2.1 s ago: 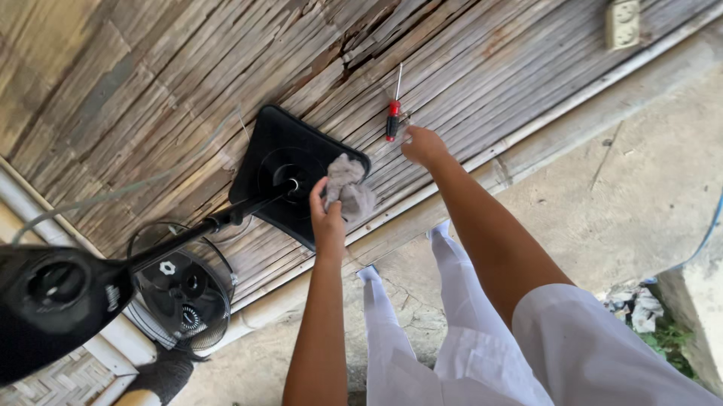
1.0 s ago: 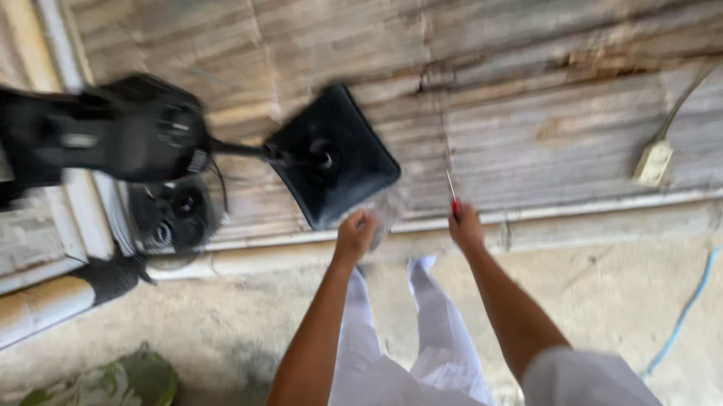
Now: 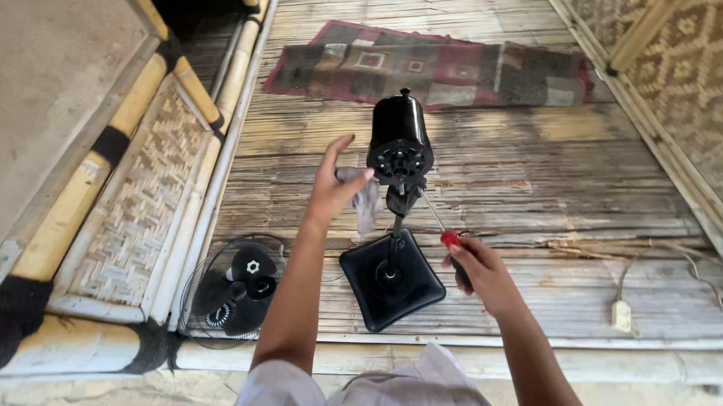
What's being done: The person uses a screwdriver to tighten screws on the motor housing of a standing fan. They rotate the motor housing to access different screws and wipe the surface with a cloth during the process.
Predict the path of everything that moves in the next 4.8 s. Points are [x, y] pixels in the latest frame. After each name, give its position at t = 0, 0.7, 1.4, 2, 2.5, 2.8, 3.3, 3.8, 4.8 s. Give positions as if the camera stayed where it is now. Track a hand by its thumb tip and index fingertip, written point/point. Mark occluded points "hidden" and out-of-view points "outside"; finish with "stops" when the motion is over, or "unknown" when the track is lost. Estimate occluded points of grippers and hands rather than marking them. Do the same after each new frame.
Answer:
red and black screwdriver: [450, 239] [442, 202] [441, 193] [456, 187] [447, 197] [451, 202] [444, 199] [444, 198] [426, 198]
grey cloth: [364, 201] [368, 170] [377, 169] [374, 171] [372, 170] [374, 173] [330, 133] [419, 76] [394, 71]
black standing fan motor housing: [400, 141] [405, 123] [409, 118] [406, 115] [404, 113] [406, 117] stops
left hand: [370, 173]/[351, 135] [392, 133]/[384, 81] [399, 127]/[384, 80] [399, 125]/[379, 76] [398, 124]/[376, 76] [399, 128]/[377, 80] [341, 74]/[341, 58] [383, 72]/[400, 48] [420, 208]/[426, 226]
right hand: [456, 246]/[445, 246] [434, 211]/[435, 206] [442, 199]/[438, 198] [448, 185]/[454, 207] [434, 167]/[430, 183] [437, 157]/[430, 177] [422, 166]/[425, 178] [430, 160]/[421, 168] [423, 159]/[423, 165]

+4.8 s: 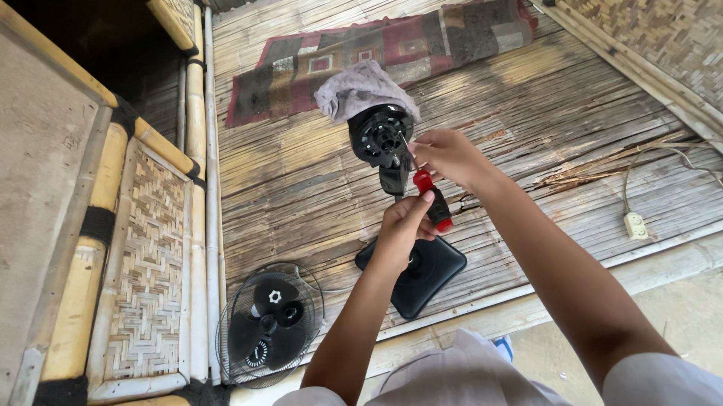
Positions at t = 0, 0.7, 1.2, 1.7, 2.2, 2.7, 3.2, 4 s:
red and black screwdriver: [425, 184] [431, 168] [433, 158] [431, 151] [433, 153] [436, 147] [427, 144] [429, 154]
left hand: [427, 195]/[437, 211] [430, 167]/[439, 168] [422, 157]/[434, 148] [413, 145]/[438, 137] [420, 141]/[436, 133] [416, 142]/[434, 130] [411, 137]/[430, 122] [415, 140]/[428, 137]
right hand: [413, 147]/[413, 153] [445, 210]/[455, 182] [442, 191]/[454, 165] [435, 180]/[447, 149] [436, 187]/[454, 151] [443, 179]/[466, 143] [434, 186]/[455, 152] [438, 187]/[451, 150]

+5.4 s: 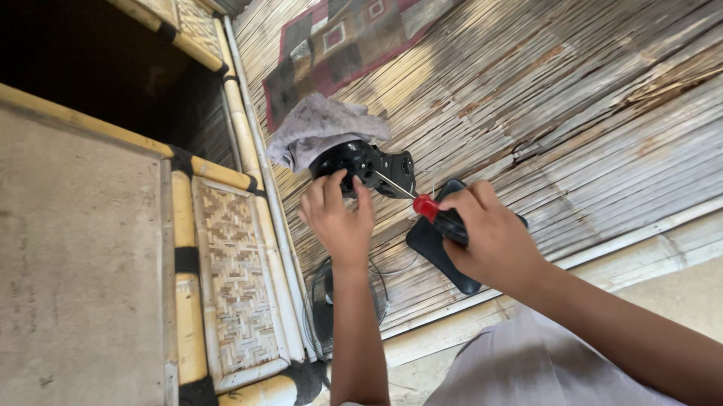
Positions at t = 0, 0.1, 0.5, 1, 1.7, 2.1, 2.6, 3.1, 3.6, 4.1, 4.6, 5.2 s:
red and black screwdriver: [426, 206] [433, 206] [448, 204] [461, 206] [466, 204] [461, 210] [441, 232] [431, 214] [422, 215] [416, 216] [443, 207] [424, 189]
grey cloth: [322, 126] [322, 126] [322, 126] [322, 126] [322, 126] [322, 126] [322, 126] [322, 126] [340, 120] [328, 129] [313, 147] [275, 198]
black standing fan motor housing: [343, 162] [341, 165] [332, 177] [331, 181] [332, 190] [335, 196] [335, 196] [347, 190] [345, 174] [338, 178] [331, 189] [320, 211]
left hand: [356, 180]/[343, 171] [358, 180]/[344, 174] [350, 188]/[339, 187] [341, 193]/[336, 199] [340, 207]/[333, 214] [343, 224]/[337, 227] [335, 252]/[326, 255] [300, 143]/[301, 138] [308, 111]/[311, 117] [300, 113]/[303, 115] [287, 120]/[292, 127] [256, 163]/[279, 165]
right hand: [449, 240]/[444, 206] [457, 239]/[456, 203] [468, 234]/[471, 204] [481, 233]/[483, 206] [486, 232]/[490, 202] [481, 236]/[486, 207] [457, 256]/[460, 226] [442, 243]/[455, 215] [431, 243]/[448, 216] [424, 243]/[442, 221] [456, 242]/[455, 205] [405, 209]/[414, 205]

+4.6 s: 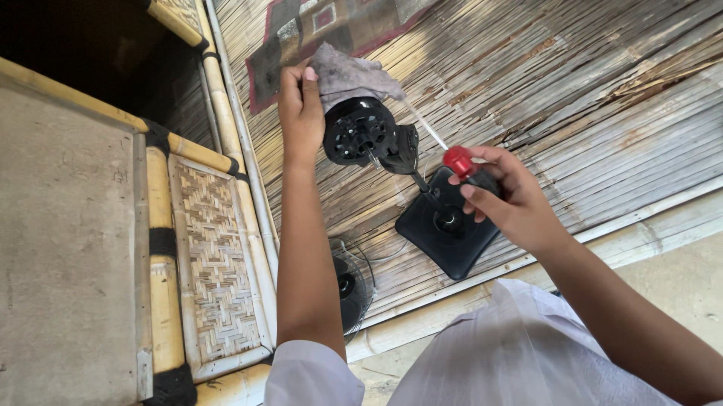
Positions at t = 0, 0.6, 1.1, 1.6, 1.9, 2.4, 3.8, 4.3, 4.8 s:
red and black screwdriver: [458, 160] [440, 144] [445, 170] [442, 177] [447, 176] [517, 206] [550, 237] [438, 198] [412, 176]
grey cloth: [350, 77] [329, 102] stops
black standing fan motor housing: [358, 127] [353, 141] [353, 141] [353, 141] [353, 141] [353, 141] [353, 141] [353, 141] [342, 141]
left hand: [307, 69]/[310, 79] [275, 108]/[295, 116] [360, 193]/[379, 210] [412, 190]/[431, 195] [410, 193]/[427, 204] [521, 296]/[511, 272] [520, 268]/[519, 266] [336, 190]/[335, 193] [340, 136]/[329, 122]
right hand: [469, 193]/[469, 159] [420, 163]/[428, 160] [429, 195]/[435, 189] [425, 203]/[427, 194] [430, 202]/[433, 191] [515, 238]/[515, 224] [542, 258]/[551, 249] [439, 209]/[436, 211] [410, 191]/[414, 193]

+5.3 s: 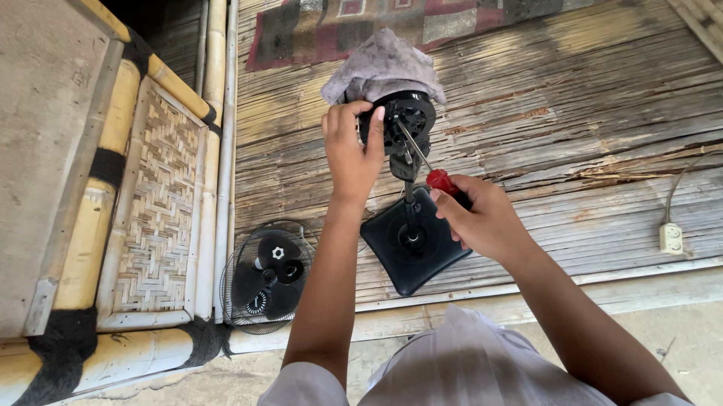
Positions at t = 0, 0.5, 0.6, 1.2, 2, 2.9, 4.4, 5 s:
red and black screwdriver: [439, 182] [440, 183] [438, 181] [454, 170] [421, 149] [447, 141] [439, 163] [437, 147]
grey cloth: [383, 68] [383, 68] [383, 68] [383, 68] [402, 35] [367, 65] [385, 52] [372, 50]
black standing fan motor housing: [401, 118] [404, 120] [403, 119] [401, 113] [393, 88] [386, 98] [390, 104] [390, 92]
left hand: [381, 113]/[368, 106] [383, 112]/[365, 109] [388, 115]/[365, 112] [393, 108]/[368, 115] [404, 52]/[395, 4] [401, 59]/[388, 58] [402, 60]/[381, 34] [355, 41]/[346, 37]
right hand: [433, 196]/[433, 201] [435, 196]/[433, 197] [438, 191]/[430, 198] [448, 178]/[473, 164] [424, 148]/[416, 154] [445, 152]/[463, 154] [438, 172]/[454, 175] [418, 163]/[447, 138]

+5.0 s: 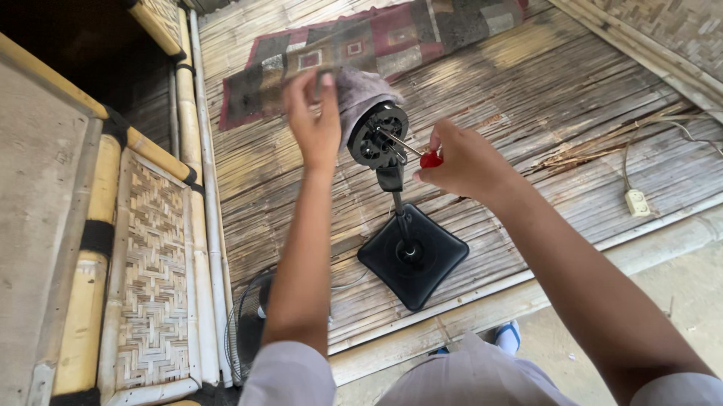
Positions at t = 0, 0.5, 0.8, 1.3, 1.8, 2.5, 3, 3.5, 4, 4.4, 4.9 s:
red and black screwdriver: [430, 160] [419, 161] [412, 164] [402, 187] [409, 190] [407, 187] [410, 191] [408, 191] [409, 192] [409, 192] [401, 177]
left hand: [332, 85]/[320, 83] [397, 141]/[404, 159] [397, 148]/[398, 155] [388, 167]/[399, 161] [385, 158]/[396, 156] [382, 156]/[394, 158] [384, 159]/[396, 161] [383, 159]/[394, 161] [384, 160]/[395, 162] [384, 159]/[395, 161] [358, 144]/[365, 153]
right hand: [418, 178]/[437, 151] [414, 175]/[431, 155] [414, 179]/[423, 158] [418, 216]/[413, 201] [428, 216]/[419, 203] [431, 208]/[418, 202] [435, 211]/[420, 208] [435, 210]/[420, 206] [434, 210]/[419, 210] [434, 209]/[419, 212] [417, 185]/[415, 208]

